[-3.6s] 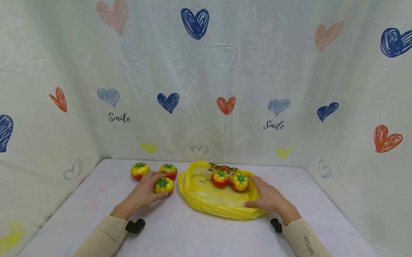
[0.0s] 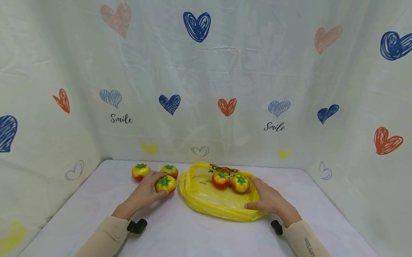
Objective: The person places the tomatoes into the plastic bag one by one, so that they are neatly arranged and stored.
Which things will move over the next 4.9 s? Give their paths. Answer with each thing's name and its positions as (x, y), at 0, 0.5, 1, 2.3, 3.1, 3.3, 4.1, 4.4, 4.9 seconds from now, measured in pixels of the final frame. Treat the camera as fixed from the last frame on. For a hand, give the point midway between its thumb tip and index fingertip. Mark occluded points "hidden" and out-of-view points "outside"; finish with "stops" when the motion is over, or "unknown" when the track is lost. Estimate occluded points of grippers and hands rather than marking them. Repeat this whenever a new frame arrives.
yellow-red tomato with green top: (165, 185) (166, 184) (166, 182) (171, 176) (190, 175) (193, 174) (202, 172) stops
left hand: (164, 186) (165, 184) (164, 183) (170, 179) (190, 176) (193, 175) (202, 173) (204, 174) (204, 176)

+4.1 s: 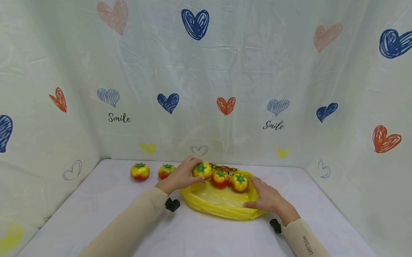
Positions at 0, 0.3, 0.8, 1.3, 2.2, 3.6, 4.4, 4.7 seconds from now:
left hand: (201, 172) (203, 173) (203, 175) (203, 177) (202, 178) (203, 176) (199, 176) (194, 176)

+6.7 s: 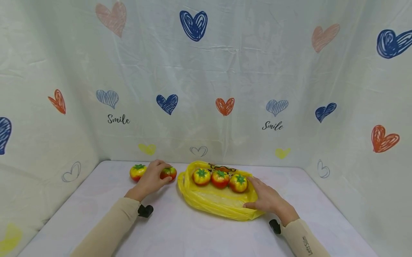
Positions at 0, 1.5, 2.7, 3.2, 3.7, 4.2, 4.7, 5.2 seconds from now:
left hand: (168, 175) (143, 171) (135, 172) (136, 172) (136, 175) (136, 175) (137, 177) (140, 178)

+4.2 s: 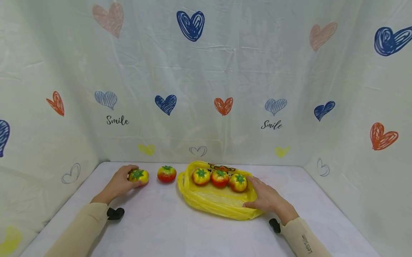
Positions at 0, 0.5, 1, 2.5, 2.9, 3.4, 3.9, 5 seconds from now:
yellow-red tomato with green top: (138, 178) (139, 178) (141, 179) (150, 179) (153, 179) (161, 179) (168, 181) (183, 186)
left hand: (136, 176) (137, 178) (139, 178) (147, 179) (152, 179) (159, 181) (167, 182) (184, 187)

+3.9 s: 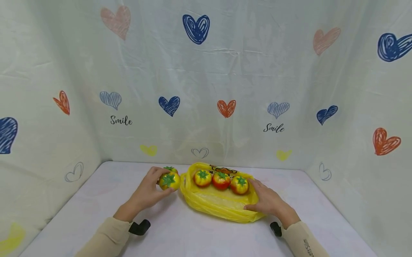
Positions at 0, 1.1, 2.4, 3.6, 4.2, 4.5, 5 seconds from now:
yellow-red tomato with green top: (170, 181) (185, 187) (213, 188) (226, 190) (228, 193) stops
left hand: (169, 183) (185, 188) (214, 188) (227, 190) (229, 193) stops

